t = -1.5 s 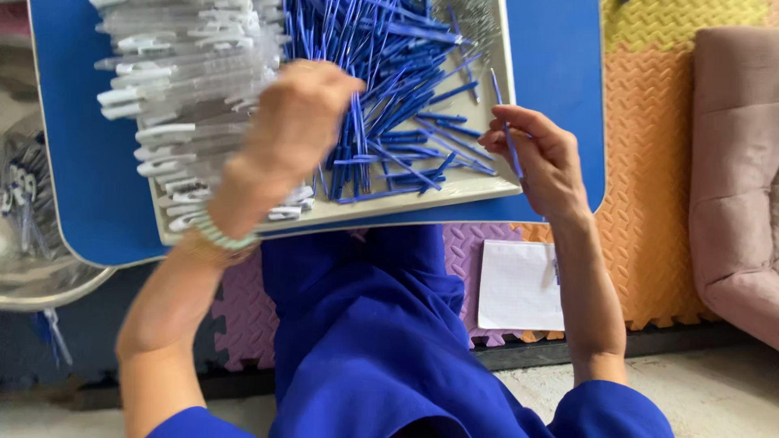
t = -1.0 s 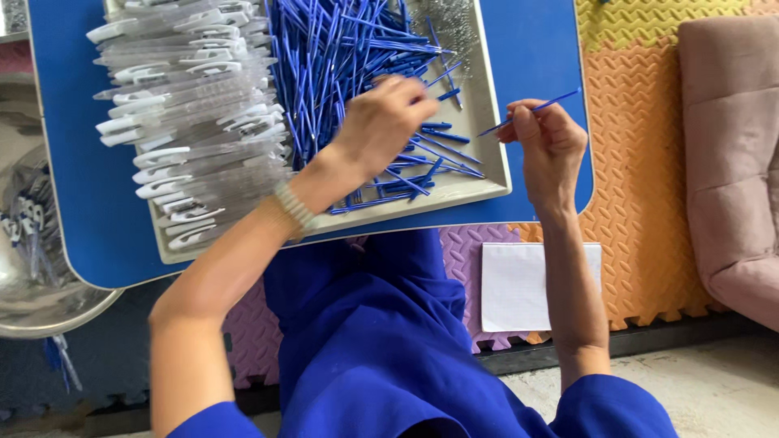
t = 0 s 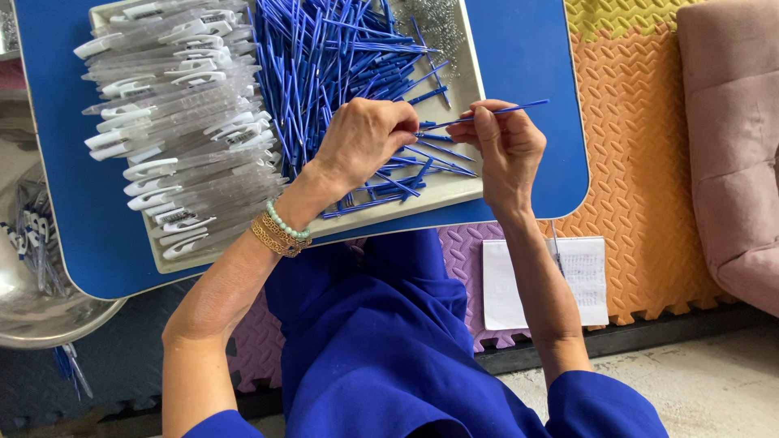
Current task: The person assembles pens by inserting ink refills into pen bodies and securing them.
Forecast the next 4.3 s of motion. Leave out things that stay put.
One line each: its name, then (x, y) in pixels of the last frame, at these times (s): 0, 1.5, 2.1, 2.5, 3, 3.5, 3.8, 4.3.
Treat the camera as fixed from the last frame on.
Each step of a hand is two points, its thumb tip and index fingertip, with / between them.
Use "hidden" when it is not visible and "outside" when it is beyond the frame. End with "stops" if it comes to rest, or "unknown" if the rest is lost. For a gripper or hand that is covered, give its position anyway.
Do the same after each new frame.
thin blue ink refill: (484, 116) (433, 151) (411, 202) (382, 217) (410, 207) hidden hidden hidden
clear pen barrel with white clip: hidden (208, 155) (256, 165) (285, 187) (345, 220) (344, 213) (344, 223) (342, 226)
small metal spring: (415, 131) (379, 168) (339, 194) hidden hidden hidden hidden hidden
left hand: (414, 134)/(412, 132) (211, 169)/(202, 153) (238, 156)/(235, 145) (274, 183)/(274, 168) (371, 222)/(362, 201) (349, 219)/(351, 194) (359, 227)/(361, 197) (347, 232)/(358, 203)
right hand: (481, 114)/(472, 109) (424, 154)/(416, 147) (384, 198)/(379, 190) (341, 219)/(341, 210) (372, 213)/(374, 196) (427, 177)/(422, 178) (424, 185)/(424, 165) (396, 187)/(402, 130)

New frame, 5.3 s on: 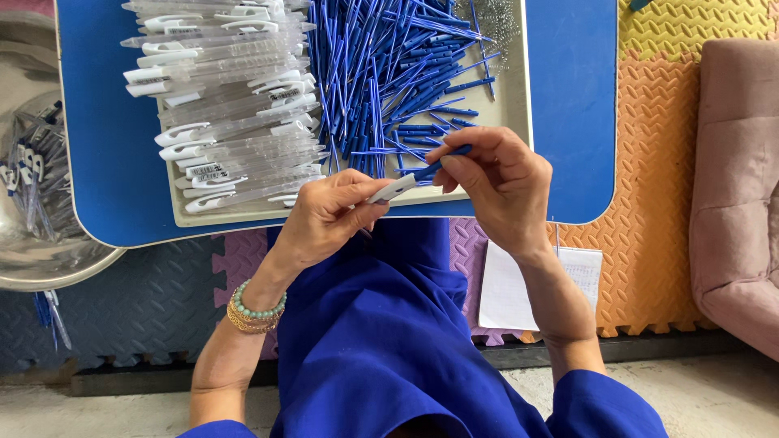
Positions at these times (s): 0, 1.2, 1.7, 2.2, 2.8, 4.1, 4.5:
clear pen barrel with white clip: (375, 200) (375, 195) (53, 194) hidden hidden hidden hidden
thin blue ink refill: hidden hidden hidden hidden (540, 123) (536, 122) (508, 131)
small metal spring: hidden hidden hidden hidden hidden (459, 121) (452, 135)
left hand: (384, 207)/(393, 180) (382, 202)/(390, 181) (71, 213)/(83, 201) (33, 142)/(58, 189) (502, 77)/(489, 65) (451, 117)/(458, 118) (441, 134)/(445, 120)
right hand: (445, 158)/(446, 141) (419, 191)/(415, 157) (510, 136)/(505, 122) (496, 137)/(486, 136) (536, 146)/(535, 137) (504, 123)/(508, 120) (475, 136)/(478, 132)

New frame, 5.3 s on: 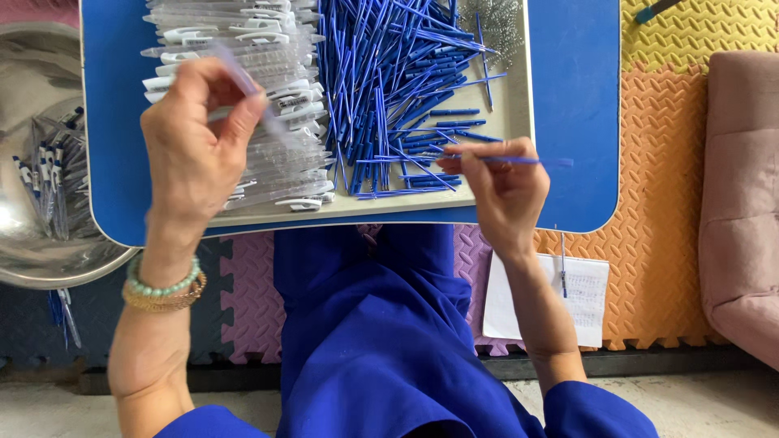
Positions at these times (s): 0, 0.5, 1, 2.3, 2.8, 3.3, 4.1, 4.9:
thin blue ink refill: (505, 159) (486, 187) (515, 186) hidden hidden hidden hidden hidden
clear pen barrel with white clip: (247, 88) (338, 124) (393, 144) (391, 186) (384, 190) (387, 193) (380, 193) (381, 192)
dark blue pen plunger: hidden hidden hidden hidden (473, 169) (465, 175) (463, 171) (459, 179)
small metal spring: (446, 156) (421, 167) hidden hidden hidden hidden hidden hidden
left hand: (263, 96)/(248, 88) (310, 104)/(308, 104) (359, 145)/(369, 154) (418, 194)/(423, 174) (411, 194)/(419, 178) (408, 203)/(421, 182) (401, 204)/(415, 187) (399, 200)/(406, 183)
right hand: (465, 155)/(471, 155) (441, 174)/(456, 172) (459, 166)/(475, 167) (453, 188)/(452, 182) (495, 164)/(490, 159) (471, 169)/(465, 163) (479, 160)/(471, 155) (464, 173)/(459, 168)

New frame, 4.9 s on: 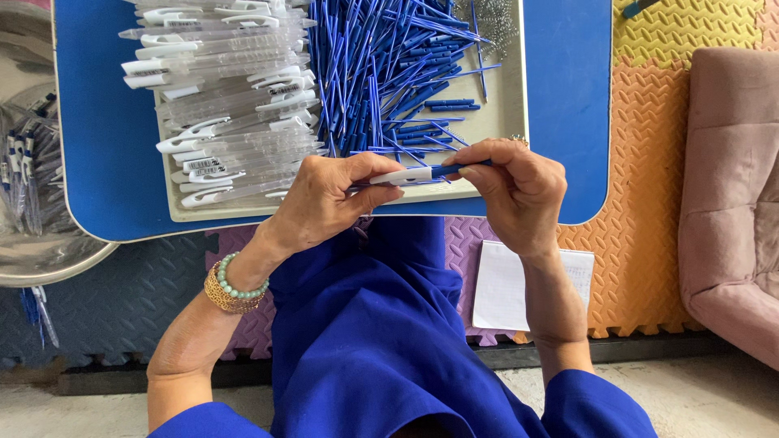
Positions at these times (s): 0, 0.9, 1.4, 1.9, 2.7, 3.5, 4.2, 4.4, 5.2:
dark blue pen plunger: (459, 168) (442, 162) (445, 165) (448, 168) hidden (444, 174) hidden hidden hidden
left hand: (396, 190)/(404, 172) (400, 187)/(406, 167) (404, 194)/(410, 170) (392, 198)/(400, 175) (402, 193)/(408, 170) (402, 192)/(413, 169) (404, 194)/(415, 172) (408, 191)/(420, 171) (395, 196)/(405, 174)
right hand: (464, 162)/(459, 156) (448, 162)/(452, 148) (435, 186)/(435, 163) (460, 164)/(464, 155) (429, 182)/(428, 159) (445, 167)/(449, 161) (432, 173)/(437, 168) (439, 175)/(441, 165) (435, 172)/(434, 168)

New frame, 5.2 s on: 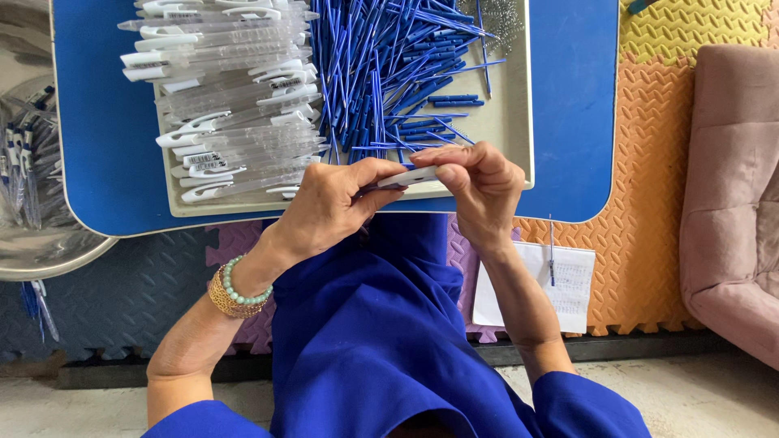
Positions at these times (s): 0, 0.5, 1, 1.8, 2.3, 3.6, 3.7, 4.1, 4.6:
clear pen barrel with white clip: (387, 183) (383, 178) (382, 182) (357, 182) (359, 184) (364, 196) stops
dark blue pen plunger: hidden hidden hidden (443, 158) (441, 161) (452, 165) (465, 159) (451, 166) (432, 175)
left hand: (398, 192)/(408, 169) (396, 190)/(402, 170) (389, 190)/(397, 173) (368, 190)/(378, 171) (369, 194)/(379, 173) (387, 201)/(405, 179) stops
right hand: (439, 168)/(438, 164) (438, 176)/(429, 158) (441, 162)/(437, 169) (489, 144)/(477, 147) (460, 156)/(468, 141) (472, 155)/(484, 144) (487, 150)/(500, 139) (468, 160)/(482, 150) (447, 171)/(459, 160)

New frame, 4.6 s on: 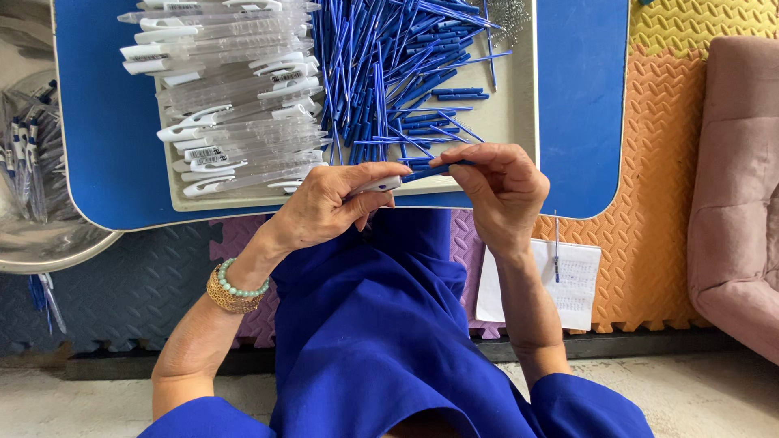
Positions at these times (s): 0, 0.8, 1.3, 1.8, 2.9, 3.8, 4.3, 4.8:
clear pen barrel with white clip: (365, 190) (362, 186) (362, 184) (366, 185) outside hidden hidden hidden
thin blue ink refill: hidden hidden hidden hidden hidden (557, 210) (547, 112) (596, 91)
left hand: (388, 198)/(406, 170) (392, 191)/(396, 173) (394, 188)/(400, 170) (397, 187)/(401, 168) outside (489, 12)/(493, 26) (496, 59)/(484, 61) (498, 89)/(507, 72)
right hand: (452, 166)/(463, 155) (434, 174)/(443, 162) (435, 171)/(445, 163) (430, 173)/(450, 164) (492, 71)/(499, 57) (550, 167)/(538, 163) (506, 140)/(512, 138) (558, 85)/(559, 75)

